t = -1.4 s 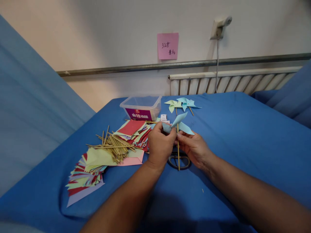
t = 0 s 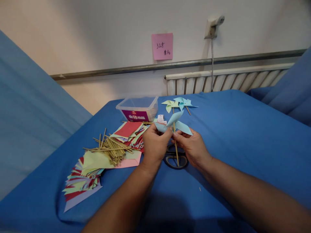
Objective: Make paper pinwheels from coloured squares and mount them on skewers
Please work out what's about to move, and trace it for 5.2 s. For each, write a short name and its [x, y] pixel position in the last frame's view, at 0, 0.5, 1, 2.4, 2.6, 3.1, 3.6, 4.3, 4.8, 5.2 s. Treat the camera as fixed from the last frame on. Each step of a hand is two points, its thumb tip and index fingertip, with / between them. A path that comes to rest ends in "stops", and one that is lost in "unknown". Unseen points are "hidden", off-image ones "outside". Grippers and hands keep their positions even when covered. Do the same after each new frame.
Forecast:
left hand: [173, 129]/[168, 129] [175, 129]/[170, 130] [174, 129]/[171, 132] [174, 128]/[170, 129] [174, 126]/[169, 125] [172, 126]/[169, 126] [173, 126]/[169, 126] [173, 126]/[169, 126] [174, 126]/[172, 126] [173, 126]/[172, 124]
right hand: [173, 134]/[177, 134] [172, 133]/[176, 134] [172, 133]/[176, 134] [172, 134]/[177, 135] [172, 134]/[176, 135] [171, 135]/[175, 135] [171, 134]/[174, 134] [172, 131]/[176, 131] [175, 130]/[177, 132] [176, 128]/[177, 130]

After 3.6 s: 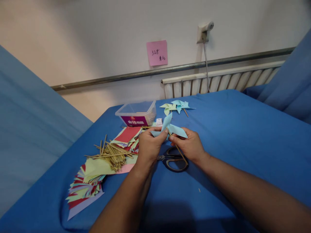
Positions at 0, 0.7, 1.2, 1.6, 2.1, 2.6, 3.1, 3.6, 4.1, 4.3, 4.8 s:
light blue paper pinwheel on a skewer: [169, 128] [169, 127] [171, 127] [172, 126] [176, 127] [174, 131] [172, 133] [172, 135] [173, 135] [169, 131] [171, 135]
left hand: [170, 130]/[166, 130] [170, 129]/[167, 130] [171, 130]/[169, 130] [170, 130]/[170, 128] [164, 126]/[162, 121] [171, 130]/[168, 129] [171, 131]/[169, 131] [173, 133]/[173, 130] [173, 132]/[172, 130] [171, 131]/[167, 133] [175, 134]/[173, 134]
right hand: [169, 137]/[172, 137] [170, 135]/[174, 134] [172, 133]/[175, 135] [173, 132]/[174, 133] [176, 130]/[174, 131] [172, 137]/[170, 136] [170, 137]/[169, 136] [176, 131]/[174, 130] [180, 126]/[179, 125] [178, 128]/[180, 120] [176, 139]/[178, 137]

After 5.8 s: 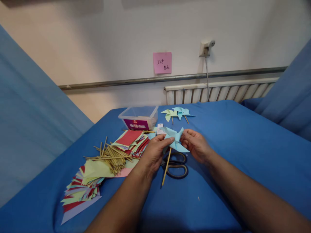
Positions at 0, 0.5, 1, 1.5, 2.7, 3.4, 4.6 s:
light blue paper pinwheel on a skewer: [175, 140] [175, 139] [172, 138] [171, 136] [166, 137] [166, 133] [157, 128]
left hand: [176, 139]/[176, 137] [176, 139]/[176, 138] [173, 137]/[171, 137] [174, 138]/[171, 138] [170, 136]/[168, 138] [163, 129]/[167, 133] [159, 129]/[156, 129]
right hand: [182, 133]/[181, 135] [180, 135]/[182, 140] [170, 147]/[175, 140] [172, 144]/[173, 143] [168, 147]/[173, 146] [172, 144]/[173, 147] [164, 154]/[168, 155]

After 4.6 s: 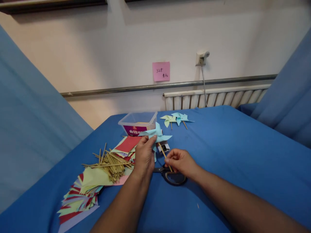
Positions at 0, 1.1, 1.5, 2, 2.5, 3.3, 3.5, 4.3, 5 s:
light blue paper pinwheel on a skewer: [157, 135] [194, 115] [192, 115] [192, 115] [192, 116] stops
red paper square: [128, 144] [128, 144] [128, 144] [128, 144] [128, 144] [128, 144] [132, 143] [135, 142] [178, 142]
left hand: [159, 135]/[156, 136] [173, 145]/[171, 143] [176, 147]/[174, 145] [178, 149]/[176, 147] [178, 150]/[176, 149] [139, 145]/[137, 147] [138, 145]/[136, 147] [138, 139]/[137, 142] [168, 147]/[172, 149]
right hand: [163, 161]/[168, 161] [200, 125]/[200, 127] [197, 124]/[198, 125] [195, 123]/[196, 125] [198, 125]/[198, 125] [175, 149]/[174, 148] [174, 150]/[173, 150] [171, 155]/[171, 154] [186, 135]/[173, 141]

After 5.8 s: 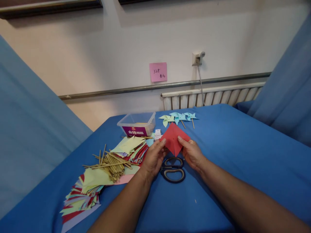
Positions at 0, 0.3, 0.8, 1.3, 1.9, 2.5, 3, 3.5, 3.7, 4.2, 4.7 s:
red paper square: [174, 138] [167, 143] [160, 144] [164, 144] [164, 144] [164, 144] [165, 143] [165, 142] [165, 142] [167, 143] [170, 155]
left hand: [166, 140]/[169, 139] [166, 141]/[165, 139] [162, 141]/[163, 138] [166, 143]/[167, 140] [172, 147]/[171, 143] [170, 145]/[169, 141] [172, 146]/[171, 141] [172, 145]/[171, 141] [172, 145]/[171, 141] [171, 146]/[170, 143] [171, 157]/[173, 153]
right hand: [177, 137]/[174, 137] [174, 141]/[171, 145] [175, 152]/[168, 142] [172, 148]/[173, 150] [173, 147]/[175, 151] [173, 147]/[174, 150] [173, 146]/[174, 151] [173, 145]/[174, 150] [173, 145]/[174, 151] [175, 143]/[177, 139] [173, 152]/[172, 143]

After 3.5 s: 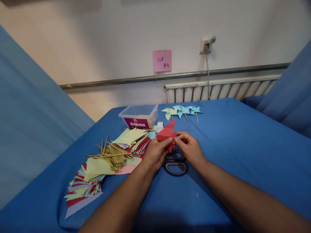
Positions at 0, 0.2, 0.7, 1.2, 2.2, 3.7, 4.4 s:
red paper square: [168, 135] [168, 135] [170, 135] [174, 147] [174, 140] [167, 135] [169, 136]
left hand: [174, 138]/[173, 134] [174, 138]/[173, 134] [173, 139]/[172, 136] [173, 150]/[175, 147] [175, 141]/[174, 140] [169, 137]/[168, 136] [172, 141]/[171, 139]
right hand: [176, 138]/[176, 144] [175, 138]/[176, 144] [177, 136]/[179, 132] [175, 145]/[174, 136] [176, 138]/[178, 134] [173, 146]/[171, 143] [175, 143]/[177, 147]

